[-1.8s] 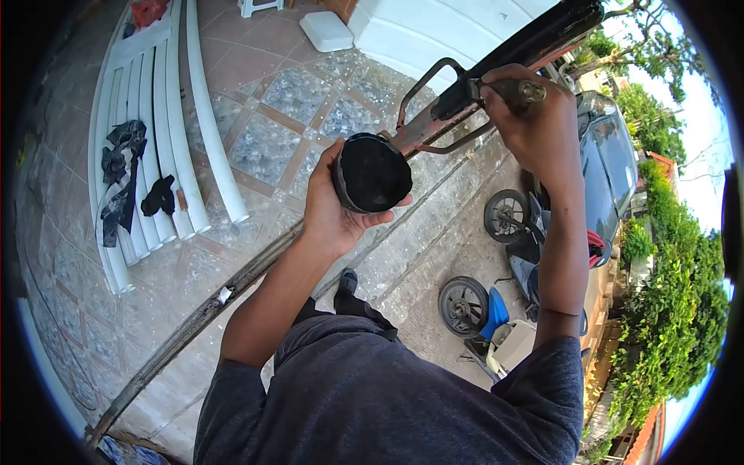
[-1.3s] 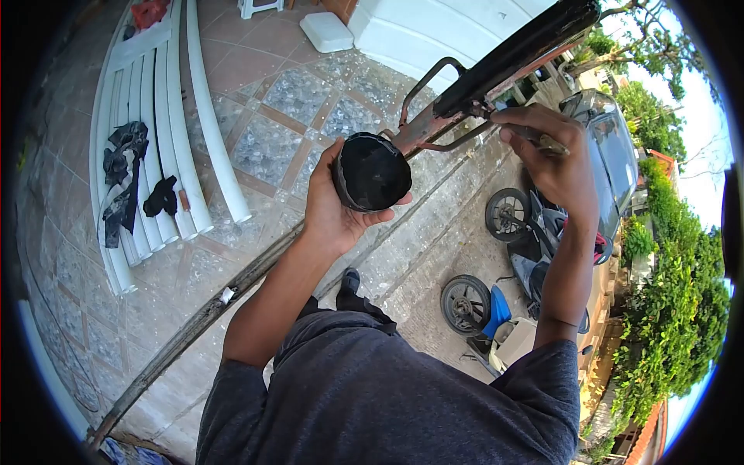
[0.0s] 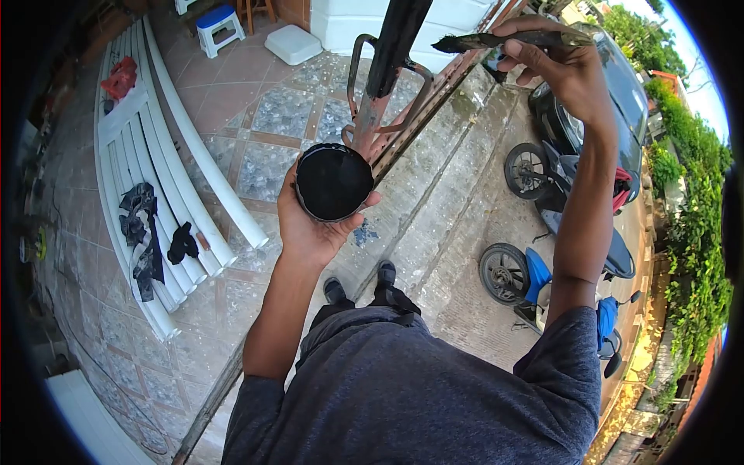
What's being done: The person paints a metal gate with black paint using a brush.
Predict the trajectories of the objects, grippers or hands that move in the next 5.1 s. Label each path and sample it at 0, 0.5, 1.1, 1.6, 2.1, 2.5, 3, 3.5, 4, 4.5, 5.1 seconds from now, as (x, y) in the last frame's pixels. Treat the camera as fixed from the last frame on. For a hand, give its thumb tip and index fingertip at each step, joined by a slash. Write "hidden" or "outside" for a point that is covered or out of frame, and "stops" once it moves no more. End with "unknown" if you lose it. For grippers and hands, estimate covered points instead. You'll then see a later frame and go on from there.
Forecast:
small round cup of black paint: (334, 183) (363, 173) (376, 188) (365, 184) (366, 184) (354, 187) (350, 196) (374, 190) (440, 168) (452, 165) (459, 177)
paintbrush with grey and gold handle: (511, 40) (508, 66) (496, 43) (479, 47) (487, 22) (495, 91) (462, 130) (522, 105) (514, 121) (519, 117) (511, 139)
left hand: (294, 163)/(348, 153) (326, 163)/(372, 143) (342, 181)/(381, 155) (322, 177)/(375, 153) (320, 171)/(378, 151) (310, 179)/(365, 157) (310, 185)/(358, 162) (336, 182)/(381, 160) (408, 170)/(439, 142) (420, 163)/(447, 139) (426, 170)/(454, 150)
right hand: (512, 44)/(499, 31) (505, 73)/(494, 62) (493, 52)/(480, 44) (468, 52)/(458, 41) (476, 29)/(466, 15) (485, 96)/(480, 83) (456, 133)/(454, 122) (539, 103)/(528, 96) (507, 134)/(502, 128) (515, 121)/(512, 119) (526, 127)/(510, 126)

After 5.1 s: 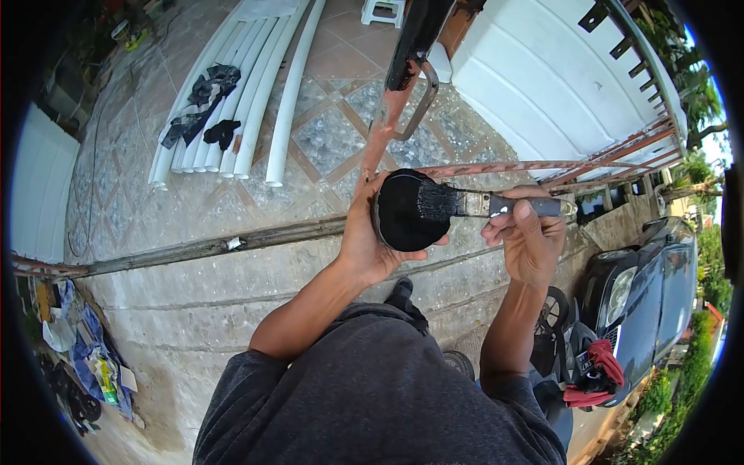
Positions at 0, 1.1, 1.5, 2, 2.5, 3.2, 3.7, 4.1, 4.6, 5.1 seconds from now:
small round cup of black paint: (410, 210) (429, 187) (383, 197) (374, 197) (373, 203) (371, 202) (373, 200) (372, 200) (375, 197) (378, 188)
paintbrush with grey and gold handle: (493, 206) (545, 124) (490, 89) (517, 81) (484, 107) (476, 100) (489, 101) (487, 100) (497, 79) (514, 62)
left hand: (377, 174)/(428, 182) (396, 165)/(448, 158) (351, 182)/(396, 161) (343, 185)/(383, 159) (344, 188)/(381, 164) (342, 188)/(379, 162) (346, 187)/(382, 163) (347, 186)/(381, 163) (349, 184)/(384, 160) (339, 175)/(390, 158)
right hand: (521, 201)/(504, 192) (560, 137)/(554, 116) (488, 99)/(481, 87) (509, 89)/(522, 74) (478, 121)/(493, 107) (472, 104)/(471, 90) (482, 101)/(481, 90) (480, 101)/(478, 88) (486, 81)/(487, 72) (510, 63)/(507, 52)

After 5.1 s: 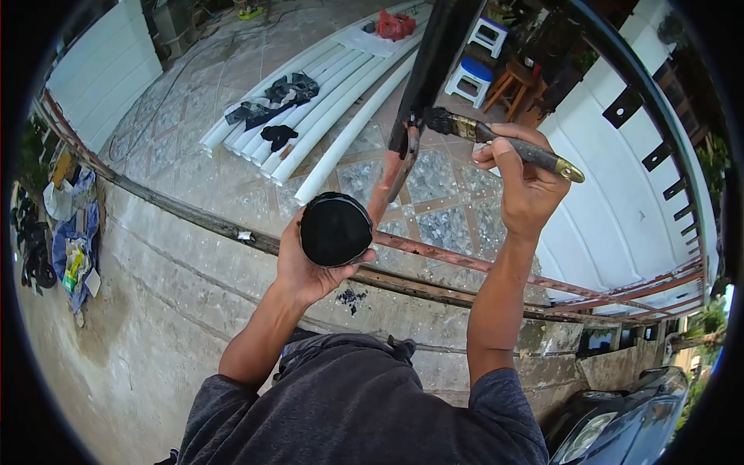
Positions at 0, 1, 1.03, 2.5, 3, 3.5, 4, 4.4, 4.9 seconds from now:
small round cup of black paint: (336, 230) (343, 219) (344, 219) (353, 229) (358, 237) (367, 247) (409, 258) (440, 255) (390, 272)
paintbrush with grey and gold handle: (502, 142) (321, 86) (324, 88) (426, 196) (422, 208) (451, 249) (491, 266) (525, 232) (486, 184)
left hand: (309, 204)/(358, 208) (313, 189)/(357, 198) (313, 190)/(358, 198) (322, 199)/(370, 207) (323, 208)/(374, 218) (336, 215)/(389, 228) (384, 235)/(436, 242) (412, 237)/(463, 235) (364, 259)/(403, 241)
right hand: (497, 142)/(497, 130) (326, 94)/(339, 79) (330, 95)/(343, 80) (418, 195)/(418, 191) (413, 205)/(412, 202) (476, 248)/(464, 237) (503, 267)/(495, 253) (542, 237)/(528, 221) (483, 187)/(478, 176)

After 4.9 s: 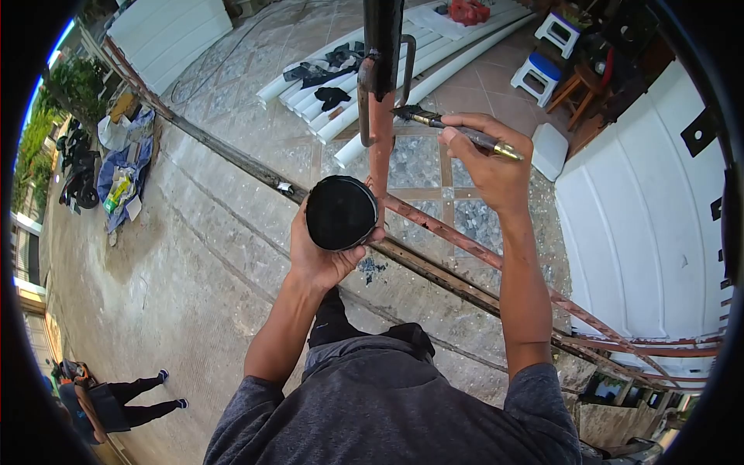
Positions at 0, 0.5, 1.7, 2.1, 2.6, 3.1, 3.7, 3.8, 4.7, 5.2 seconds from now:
small round cup of black paint: (342, 213) (318, 207) (296, 198) (296, 197) (287, 191) (287, 189) (279, 193) (278, 193) (281, 198) (279, 190)
paintbrush with grey and gold handle: (457, 129) (443, 116) (490, 56) (452, 76) (433, 119) (433, 102) (405, 127) (419, 100) (433, 74) (438, 70)
left hand: (317, 193)/(364, 184) (292, 189)/(341, 176) (274, 177)/(324, 167) (274, 178)/(322, 167) (267, 169)/(315, 162) (269, 167)/(317, 161) (258, 173)/(305, 163) (257, 173)/(303, 161) (262, 176)/(309, 168) (259, 167)/(309, 161)
right hand: (451, 132)/(448, 119) (431, 116)/(430, 104) (479, 51)/(467, 50) (476, 96)/(462, 80) (429, 117)/(426, 115) (423, 99)/(421, 95) (412, 133)/(395, 117) (418, 109)/(400, 89) (426, 82)/(413, 66) (424, 80)/(415, 60)

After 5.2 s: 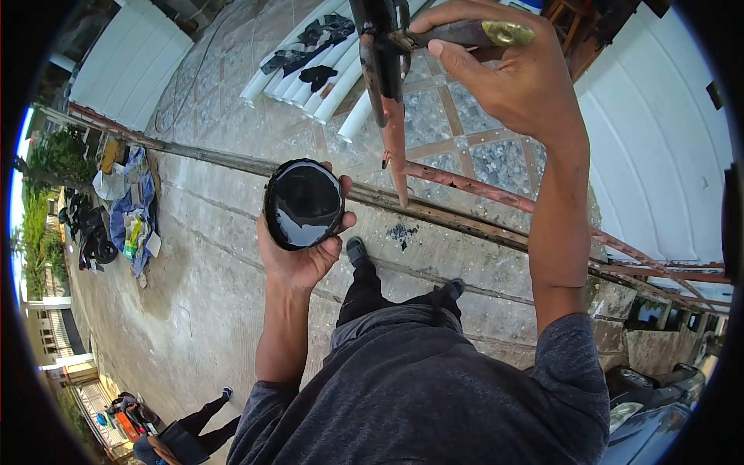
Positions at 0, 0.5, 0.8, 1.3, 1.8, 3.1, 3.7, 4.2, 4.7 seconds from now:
small round cup of black paint: (303, 205) (304, 197) (302, 181) (276, 134) (260, 116) (267, 117) (272, 121) (272, 121) (276, 126)
paintbrush with grey and gold handle: (456, 35) (443, 9) outside outside outside (385, 75) (286, 72) (303, 103) (435, 113)
left hand: (273, 186)/(327, 163) (272, 180)/(324, 157) (270, 165)/(319, 150) (259, 112)/(296, 110) (247, 94)/(280, 103) (259, 92)/(287, 101) (263, 94)/(293, 106) (264, 93)/(293, 105) (264, 103)/(309, 109)
right hand: (441, 49)/(426, 28) (430, 22)/(401, 0) outside outside outside (375, 67)/(395, 63) (293, 85)/(281, 54) (310, 116)/(296, 87) (463, 123)/(458, 118)

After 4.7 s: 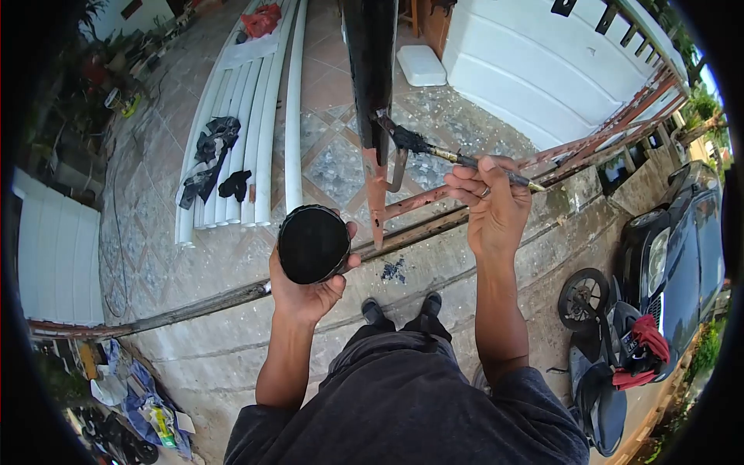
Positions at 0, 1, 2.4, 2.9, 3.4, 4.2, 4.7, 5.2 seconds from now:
small round cup of black paint: (313, 244) (346, 253) (364, 261) (370, 275) (372, 277) (336, 258) (342, 255) (358, 261)
paintbrush with grey and gold handle: (464, 160) (475, 142) (442, 135) (434, 114) (506, 117) (393, 258) (423, 286) (457, 295)
left hand: (285, 230)/(332, 211) (321, 245)/(357, 214) (342, 254)/(365, 223) (343, 271)/(371, 233) (341, 273)/(376, 237) (300, 237)/(350, 230) (305, 228)/(360, 227) (316, 237)/(371, 229)
right hand: (491, 157)/(481, 155) (488, 142)/(475, 135) (438, 142)/(430, 132) (434, 123)/(430, 124) (502, 116)/(497, 108) (394, 260)/(390, 241) (435, 305)/(447, 273) (469, 306)/(476, 277)

